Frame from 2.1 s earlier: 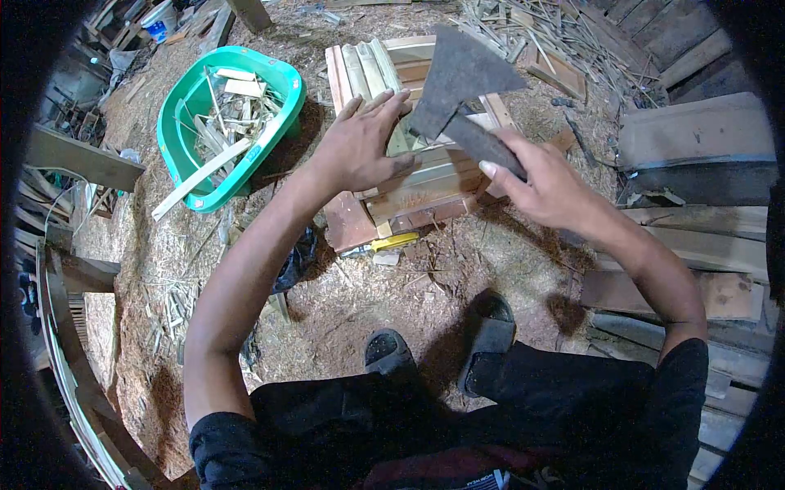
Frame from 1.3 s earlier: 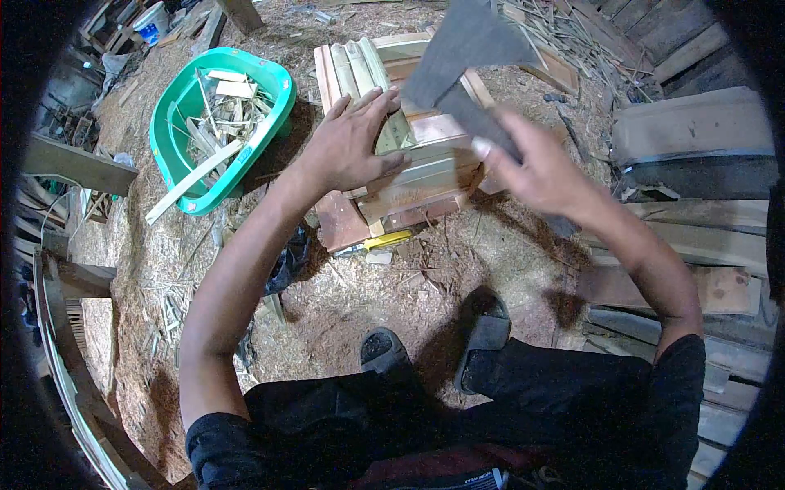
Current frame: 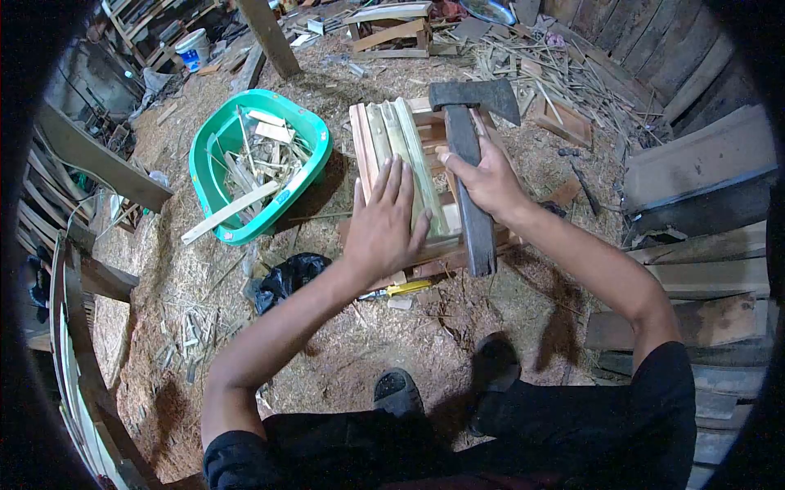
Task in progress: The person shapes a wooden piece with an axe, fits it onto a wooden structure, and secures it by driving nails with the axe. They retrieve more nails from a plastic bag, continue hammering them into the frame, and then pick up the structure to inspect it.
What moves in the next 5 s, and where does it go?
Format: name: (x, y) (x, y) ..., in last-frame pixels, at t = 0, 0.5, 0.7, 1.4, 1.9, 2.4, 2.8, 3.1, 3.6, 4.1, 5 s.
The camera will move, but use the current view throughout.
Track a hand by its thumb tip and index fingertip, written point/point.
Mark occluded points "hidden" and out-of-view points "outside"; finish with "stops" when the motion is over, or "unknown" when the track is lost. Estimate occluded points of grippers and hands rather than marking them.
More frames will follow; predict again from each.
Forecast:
axe with dark wooden handle: (467, 153) (477, 169) (480, 170) (497, 135) (494, 193) (481, 201) (474, 199) (487, 171) (491, 165) (491, 171) (491, 178)
wooden frame with slats: (427, 184) (453, 211) (456, 214) (453, 196) (436, 194) (434, 191) stops
left hand: (425, 211)/(403, 164) (447, 295)/(433, 233) (447, 298)/(437, 238) (427, 260)/(442, 203) (416, 192)/(420, 164) (431, 168)/(424, 137) (432, 164)/(431, 151) stops
right hand: (444, 158)/(448, 148) (450, 179)/(460, 170) (453, 184)/(464, 174) (468, 140)/(477, 125) (484, 222)/(487, 211) (477, 231)/(483, 205) (475, 230)/(477, 199) (479, 203)/(486, 172) (484, 195)/(489, 164) (483, 200)/(486, 166) (477, 211)/(482, 183)

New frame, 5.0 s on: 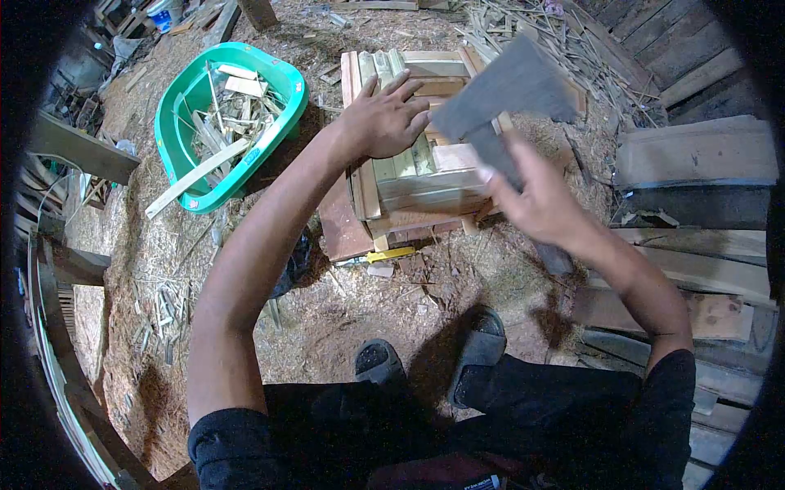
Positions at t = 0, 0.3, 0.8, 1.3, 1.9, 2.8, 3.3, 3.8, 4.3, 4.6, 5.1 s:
axe with dark wooden handle: (500, 141) (501, 132) (506, 130) (512, 123) (478, 167) (476, 165) (478, 160) (482, 149) (501, 142) (472, 171) (482, 162)
right hand: (483, 178)/(488, 146) (492, 164)/(495, 141) (493, 164)/(494, 142) (490, 159)/(492, 130) (471, 194)/(469, 159) (471, 195)/(471, 169) (474, 192)/(477, 171) (481, 182)/(480, 155) (484, 178)/(485, 153) (471, 197)/(472, 170) (486, 191)/(485, 167)

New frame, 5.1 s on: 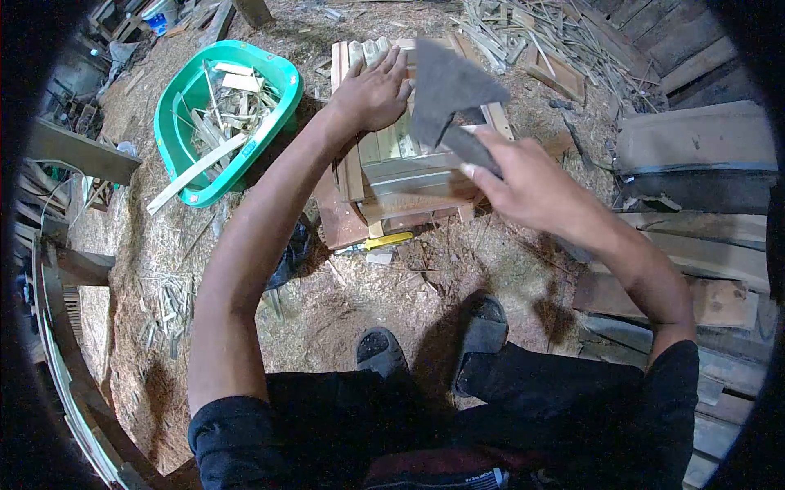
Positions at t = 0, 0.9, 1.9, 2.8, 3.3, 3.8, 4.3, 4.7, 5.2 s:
axe with dark wooden handle: (469, 140) (487, 170) (455, 252) stops
wooden frame with slats: (417, 134) (413, 131) (437, 157) (455, 197) (451, 195) (454, 209) (446, 195) (431, 180) (411, 140)
left hand: (408, 84)/(399, 55) (387, 68)/(362, 47) (375, 120)/(378, 107) (407, 287)/(411, 257) (406, 284)/(412, 265) (412, 313)/(417, 303) (408, 284)/(410, 258) (370, 174)/(377, 164) (349, 101)/(362, 108)
right hand: (473, 168)/(473, 146) (465, 209)/(465, 181) (437, 83)/(437, 96) (458, 227)/(457, 231) (458, 227)/(460, 233) (463, 256)/(470, 263) (456, 220)/(461, 230) (422, 132)/(417, 144) (403, 120)/(409, 130)

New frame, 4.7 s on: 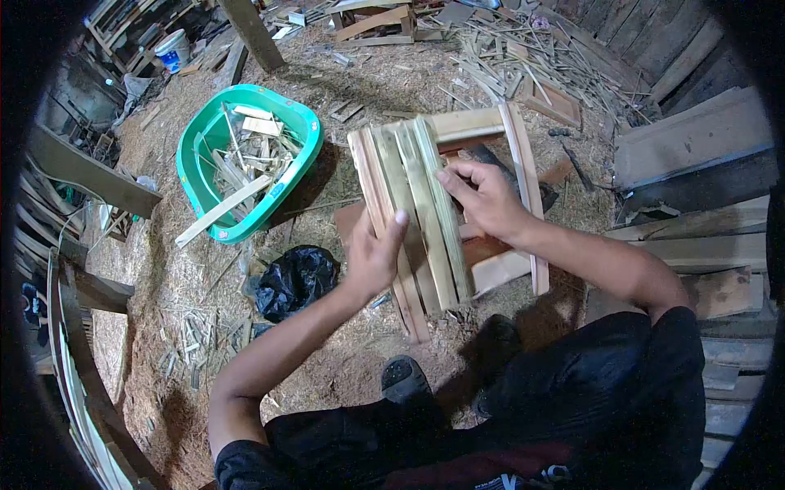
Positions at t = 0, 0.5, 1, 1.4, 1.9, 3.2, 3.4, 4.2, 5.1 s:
wooden frame with slats: (449, 214) (432, 181) (427, 176) (426, 176) (425, 175) (426, 176) (426, 176) (415, 175) (393, 163)
left hand: (398, 212)/(401, 203) (374, 149)/(384, 154) (366, 135)/(375, 148) (382, 142)/(383, 145) (385, 143)/(383, 149) (386, 145)/(376, 154) (386, 144)/(377, 154) (368, 127)/(378, 125) (383, 148)/(380, 142)
right hand: (440, 175)/(435, 185) (421, 165)/(427, 172) (407, 142)/(416, 153) (406, 142)/(403, 131) (412, 150)/(407, 138) (420, 145)/(408, 130) (424, 143)/(407, 129) (446, 147)/(461, 113) (475, 134)/(470, 144)

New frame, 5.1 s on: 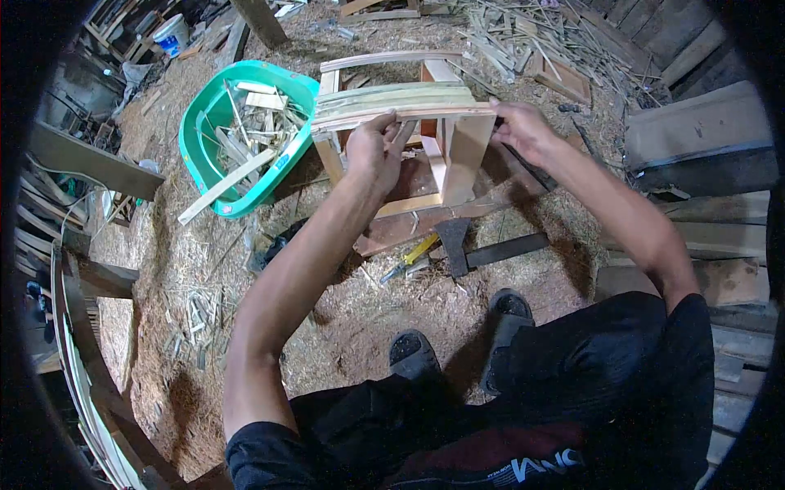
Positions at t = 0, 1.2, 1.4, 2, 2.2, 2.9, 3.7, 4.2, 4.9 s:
wooden frame with slats: (402, 132) (428, 145) stops
black plastic bag: (288, 243) (288, 243) (288, 243) (295, 271) (310, 274) (314, 270) (317, 281) (323, 282) (329, 282)
left hand: (393, 112)/(389, 107) (367, 241)/(365, 242) (303, 265)/(300, 263) (305, 277)/(298, 270) (314, 279)/(301, 270) (300, 270)/(277, 273) (284, 266)/(301, 267) (301, 269)/(308, 273) (311, 273)/(303, 269)
right hand: (488, 101)/(482, 112) (416, 268)/(401, 259) (361, 290)/(357, 282) (330, 255)/(327, 253) (346, 273)/(336, 257) (328, 240)/(325, 238) (326, 239)/(325, 245) (322, 254)/(310, 247) (335, 262)/(332, 261)

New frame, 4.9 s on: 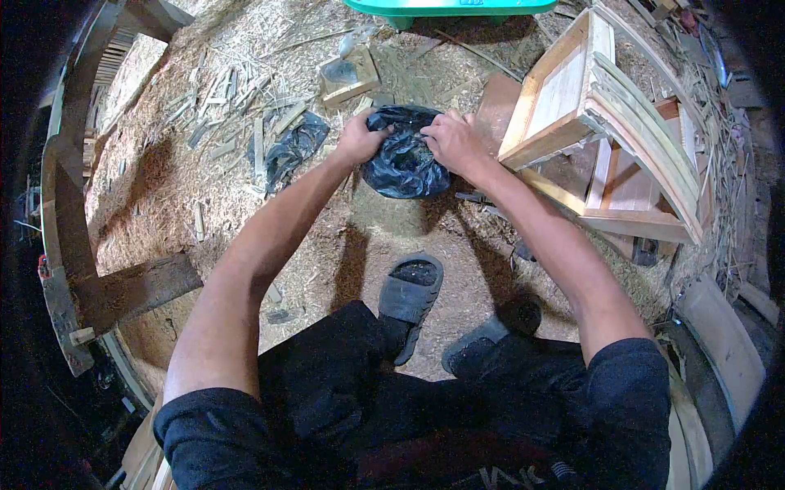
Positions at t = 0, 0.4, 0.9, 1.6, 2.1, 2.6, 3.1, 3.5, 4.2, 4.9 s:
axe with dark wooden handle: (524, 250) (524, 250) (524, 250) (524, 250) (553, 249) (571, 282) (699, 208) (653, 126) (649, 129) (647, 129)
black plastic bag: (406, 152) (411, 156) (394, 142) (432, 152) stops
small nail: hidden hidden hidden (523, 146) (561, 108) (592, 76) (617, 50) (612, 53) stops
left hand: (394, 128)/(386, 117) (408, 145)/(405, 135) (376, 135)/(377, 120) (515, 149)/(510, 145) (522, 231)/(525, 234) (636, 257)/(635, 260) (620, 52)/(614, 50) (613, 49)/(611, 49) (612, 53)/(605, 55) (616, 58)/(608, 58)
right hand: (430, 139)/(426, 134) (435, 135)/(431, 132) (431, 123)/(433, 116) (536, 159)/(555, 160) (548, 265)/(553, 248) (567, 306)/(574, 285) (710, 174)/(698, 166) (650, 80)/(653, 90) (650, 58)/(642, 80) (651, 58)/(639, 84)

